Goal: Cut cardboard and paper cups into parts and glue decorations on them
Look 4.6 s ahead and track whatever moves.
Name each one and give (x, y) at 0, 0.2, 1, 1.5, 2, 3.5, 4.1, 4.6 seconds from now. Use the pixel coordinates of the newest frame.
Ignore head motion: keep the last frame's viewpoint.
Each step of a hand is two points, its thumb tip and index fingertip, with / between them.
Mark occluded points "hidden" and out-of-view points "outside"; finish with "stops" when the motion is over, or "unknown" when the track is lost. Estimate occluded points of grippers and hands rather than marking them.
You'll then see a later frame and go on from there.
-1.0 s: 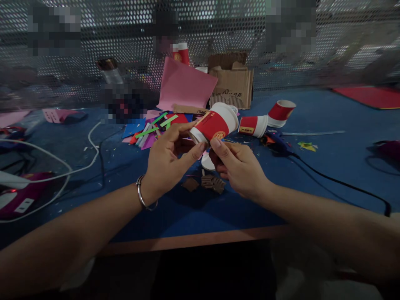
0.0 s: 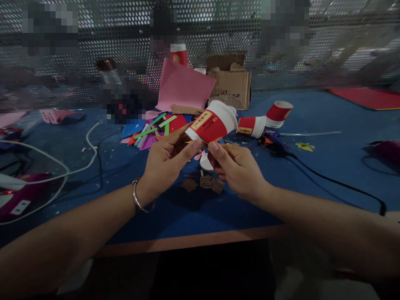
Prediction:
left hand: (202, 144)/(205, 126) (206, 147)/(203, 122) (202, 143)/(200, 123) (205, 145)/(205, 128) (206, 147)/(199, 127) (206, 144)/(200, 126) (213, 151)/(206, 127) (209, 151)/(204, 126)

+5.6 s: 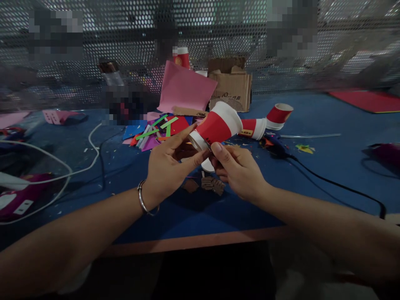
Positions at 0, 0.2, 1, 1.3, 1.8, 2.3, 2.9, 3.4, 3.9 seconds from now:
red and white paper cup: (216, 127) (216, 127) (216, 123) (215, 125) (217, 125) (244, 138) stops
small metal snips: hidden hidden hidden hidden hidden (216, 139) (207, 145) (206, 146) (212, 144)
left hand: (211, 156)/(202, 125) (210, 157)/(201, 124) (206, 147)/(199, 127) (206, 149)/(199, 130) (204, 148)/(200, 133) (209, 151)/(199, 129) (211, 156)/(194, 134) (213, 156)/(193, 137) (208, 153)/(193, 135)
right hand: (210, 144)/(214, 165) (210, 144)/(215, 167) (209, 143)/(218, 168) (208, 144)/(216, 167) (208, 143)/(216, 166) (217, 132)/(219, 157) (206, 146)/(216, 165) (207, 148)/(217, 166) (211, 139)/(222, 160)

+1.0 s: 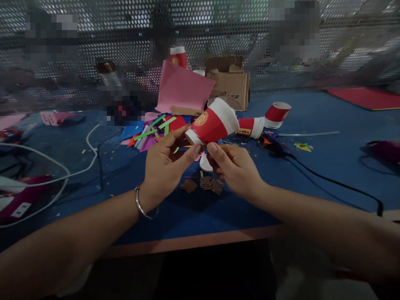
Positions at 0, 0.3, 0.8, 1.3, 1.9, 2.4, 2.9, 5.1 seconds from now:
red and white paper cup: (212, 123) (213, 125) (215, 125) (241, 138) (241, 138) (241, 138) (241, 138) (252, 103)
white paper cup bottom: hidden hidden hidden (194, 139) (195, 140) (195, 142) (194, 141) (182, 157)
small metal snips: hidden hidden hidden (213, 139) (205, 145) (203, 146) (209, 144) (289, 83)
left hand: (203, 147)/(197, 127) (204, 149)/(196, 130) (202, 148)/(198, 133) (207, 151)/(196, 129) (208, 156)/(191, 135) (210, 156)/(191, 137) (206, 153)/(190, 135) (206, 113)/(207, 111)
right hand: (206, 143)/(216, 168) (205, 144)/(214, 167) (205, 143)/(214, 166) (214, 132)/(217, 157) (204, 147)/(214, 165) (204, 148)/(215, 166) (208, 139)/(220, 160) (265, 93)/(276, 102)

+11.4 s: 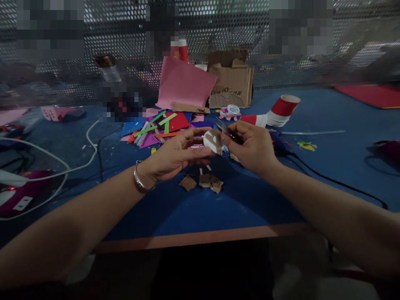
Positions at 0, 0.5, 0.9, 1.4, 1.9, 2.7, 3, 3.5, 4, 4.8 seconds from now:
white paper cup bottom: (212, 142) (205, 138) (203, 139) (195, 143) (198, 143) (201, 142) (203, 145) (205, 148) (207, 149) (197, 145)
small metal snips: (227, 132) (226, 135) (224, 135) (223, 139) (222, 141) (223, 140) (223, 140) (224, 141) (225, 140) (219, 159)
left hand: (212, 149)/(214, 133) (216, 155)/(204, 130) (210, 144)/(206, 129) (198, 124)/(198, 147) (197, 121)/(203, 145) (199, 122)/(207, 143) (201, 126)/(207, 147) (207, 129)/(209, 149) (208, 134)/(213, 153) (194, 131)/(202, 140)
right hand: (221, 137)/(227, 141) (213, 139)/(224, 144) (215, 143)/(223, 143) (214, 147)/(221, 146) (212, 151)/(220, 149) (217, 152)/(220, 149) (217, 154)/(221, 150) (218, 153)/(225, 152) (220, 147)/(228, 152) (216, 163)/(224, 162)

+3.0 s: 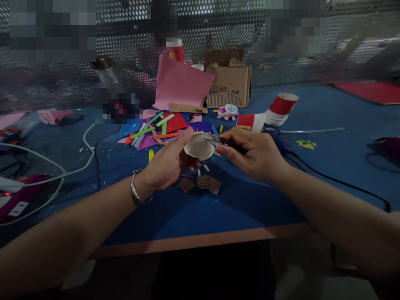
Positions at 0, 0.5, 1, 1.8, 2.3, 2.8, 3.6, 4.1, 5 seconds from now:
white paper cup bottom: (180, 157) (180, 157) (180, 157) (180, 157) (180, 157) (178, 147) (186, 157) stops
white paper cup bottom: (200, 146) (203, 149) (204, 150) (195, 145) (209, 177) (209, 177) (210, 171) (212, 169) (174, 129)
small metal snips: (220, 141) (221, 142) (222, 140) (217, 159) (217, 158) (219, 154) (217, 163) (217, 145) (192, 166)
left hand: (197, 127)/(204, 148) (203, 129)/(206, 150) (204, 135)/(210, 154) (191, 132)/(200, 141) (175, 145)/(176, 143) (172, 144)/(170, 146) (184, 148)/(186, 147) (205, 174)/(208, 171) (170, 121)/(179, 124)
right hand: (213, 155)/(219, 151) (215, 154)/(223, 153) (216, 148)/(226, 153) (215, 163)/(222, 162) (215, 164)/(219, 156) (213, 161)/(222, 158) (208, 171)/(215, 171) (211, 154)/(220, 155) (198, 169)/(193, 165)

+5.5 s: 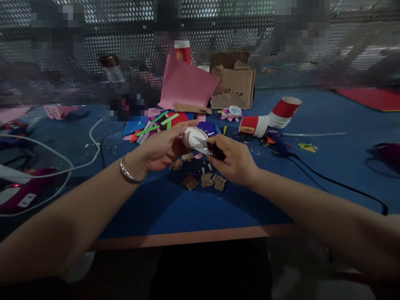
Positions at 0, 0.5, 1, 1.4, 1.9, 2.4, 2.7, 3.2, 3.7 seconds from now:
white paper cup bottom: (198, 140) (203, 142) (200, 141) (199, 143) (202, 149) (200, 156) (200, 150) (198, 139) (201, 139)
white paper cup bottom: (193, 137) (201, 138) (199, 139) (199, 140) (201, 145) (198, 153) (196, 147) (195, 138) (196, 139)
small metal snips: (211, 149) (215, 152) (225, 140) (225, 142) (227, 147) (224, 150) (223, 147) (218, 147) (218, 148)
left hand: (191, 126)/(200, 124) (200, 130)/(208, 124) (211, 153)/(204, 129) (208, 153)/(202, 138) (200, 160)/(206, 150) (196, 175)/(212, 140) (198, 169)/(211, 133) (202, 157)/(202, 126) (202, 155)/(205, 127)
right hand: (209, 155)/(204, 150) (212, 157)/(206, 151) (212, 146)/(213, 143) (209, 148)/(211, 140) (211, 153)/(212, 144) (208, 160)/(211, 153) (210, 157)/(211, 147) (208, 150)/(211, 156) (208, 152)/(216, 161)

